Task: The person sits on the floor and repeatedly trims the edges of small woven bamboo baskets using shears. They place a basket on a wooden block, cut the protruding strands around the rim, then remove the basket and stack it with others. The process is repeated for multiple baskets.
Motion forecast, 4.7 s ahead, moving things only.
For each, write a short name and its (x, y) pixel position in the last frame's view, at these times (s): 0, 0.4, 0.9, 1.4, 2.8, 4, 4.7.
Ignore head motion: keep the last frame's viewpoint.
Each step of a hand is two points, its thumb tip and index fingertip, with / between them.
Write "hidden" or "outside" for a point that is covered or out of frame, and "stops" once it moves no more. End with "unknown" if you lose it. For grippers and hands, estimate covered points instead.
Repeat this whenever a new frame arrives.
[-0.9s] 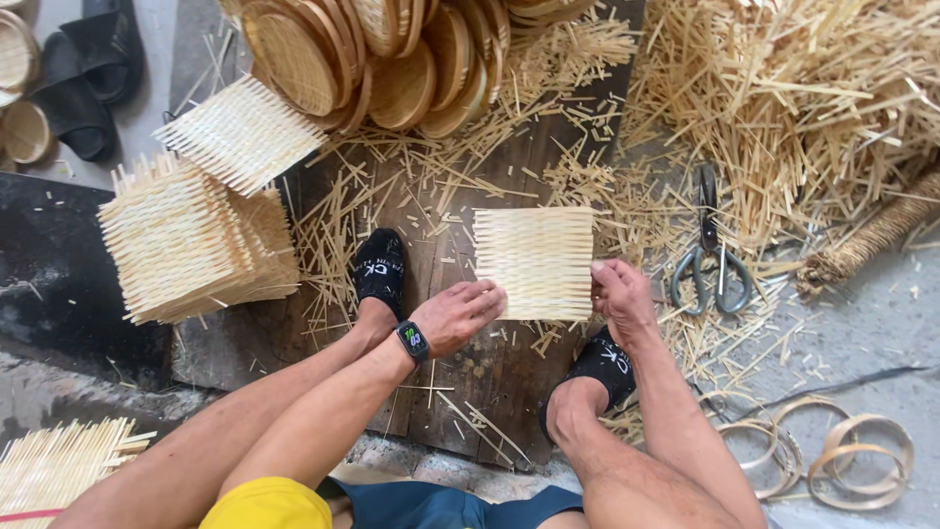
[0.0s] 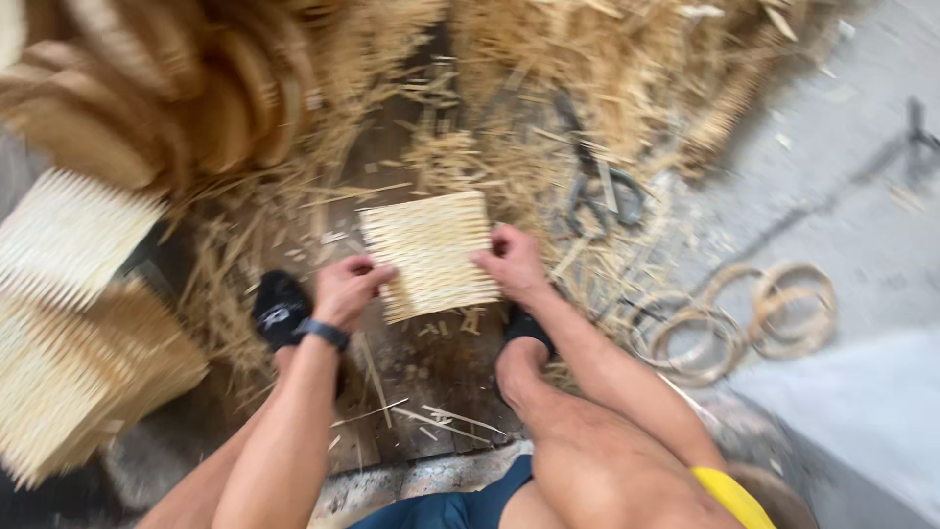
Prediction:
thin bamboo ring: (793, 309) (793, 309) (781, 309) (655, 290) (445, 270) (422, 251) (441, 249)
left hand: (392, 270)/(384, 269) (352, 272)/(338, 259) (305, 256)/(280, 241) (559, 292)/(570, 260) (371, 211)/(385, 232) (366, 196)/(376, 227) (406, 249)/(394, 240)
right hand: (473, 256)/(482, 250) (714, 252)/(719, 254) (794, 292)/(806, 314) (674, 308)/(650, 298) (510, 188)/(493, 225) (487, 175)/(479, 205) (488, 228)/(486, 213)

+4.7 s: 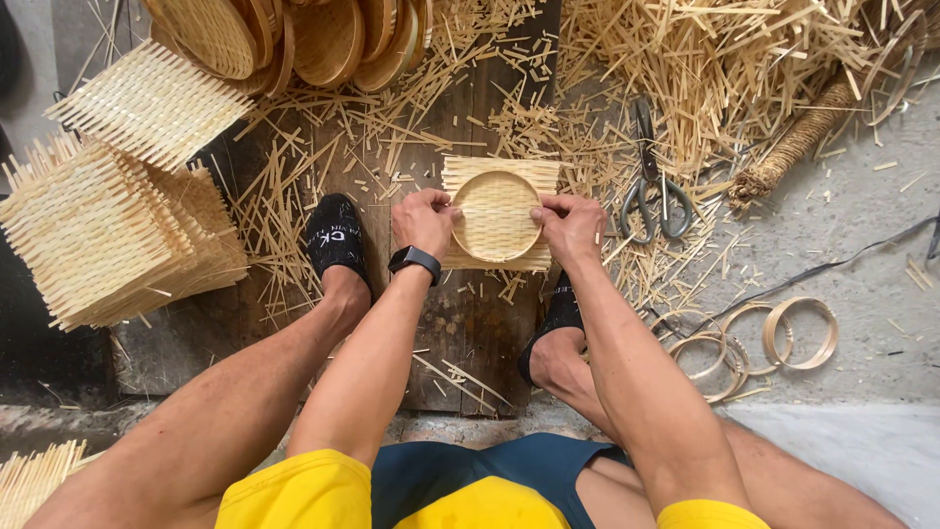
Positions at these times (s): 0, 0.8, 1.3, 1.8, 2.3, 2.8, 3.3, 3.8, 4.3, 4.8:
square woven bamboo mat: (498, 213) (498, 213) (498, 213) (503, 215) (508, 216) (504, 218) (502, 219) (518, 235) hidden hidden
large metal shears: (651, 179) (651, 179) (651, 179) (651, 179) (651, 179) (651, 179) (651, 179) (651, 179) (639, 192) (596, 219)
left hand: (456, 211)/(446, 200) (456, 208)/(449, 199) (456, 214)/(448, 207) (511, 177)/(511, 164) (504, 181)/(505, 175) (500, 177)/(498, 176) (504, 174)/(503, 175) (488, 230)/(501, 232) (505, 233)/(506, 182) (504, 241)/(477, 181)
right hand: (538, 212)/(540, 198) (536, 210)/(542, 196) (536, 217)/(543, 205) (485, 255)/(486, 269) (485, 259)/(485, 265) (513, 240)/(514, 257) (532, 200)/(542, 216) (692, 184)/(708, 173) (631, 231)/(648, 217) (584, 244)/(616, 235)

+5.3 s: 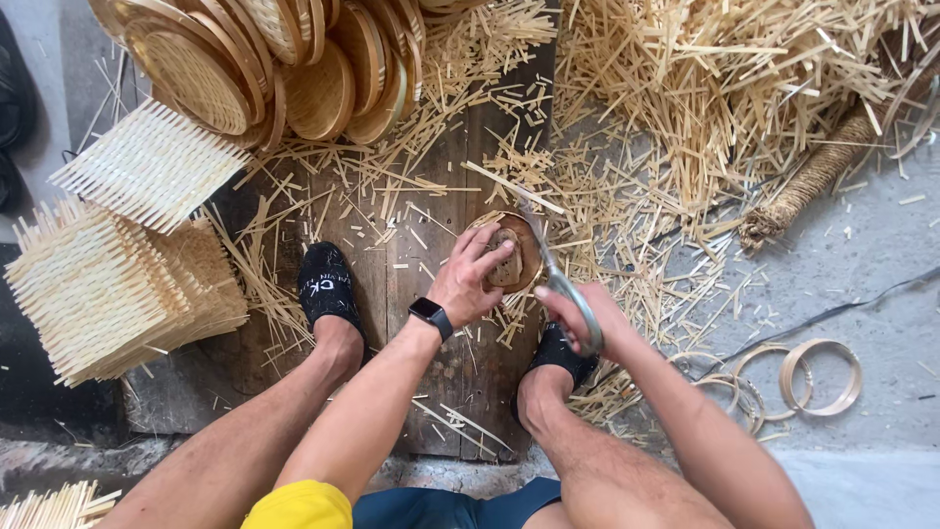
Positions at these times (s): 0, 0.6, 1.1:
large metal shears: (558, 279) (579, 272) (576, 252)
left hand: (498, 293)/(512, 247) (528, 285)/(493, 229) (512, 286)/(496, 225)
right hand: (541, 290)/(559, 318) (585, 301)/(619, 288) (590, 264)/(614, 257)

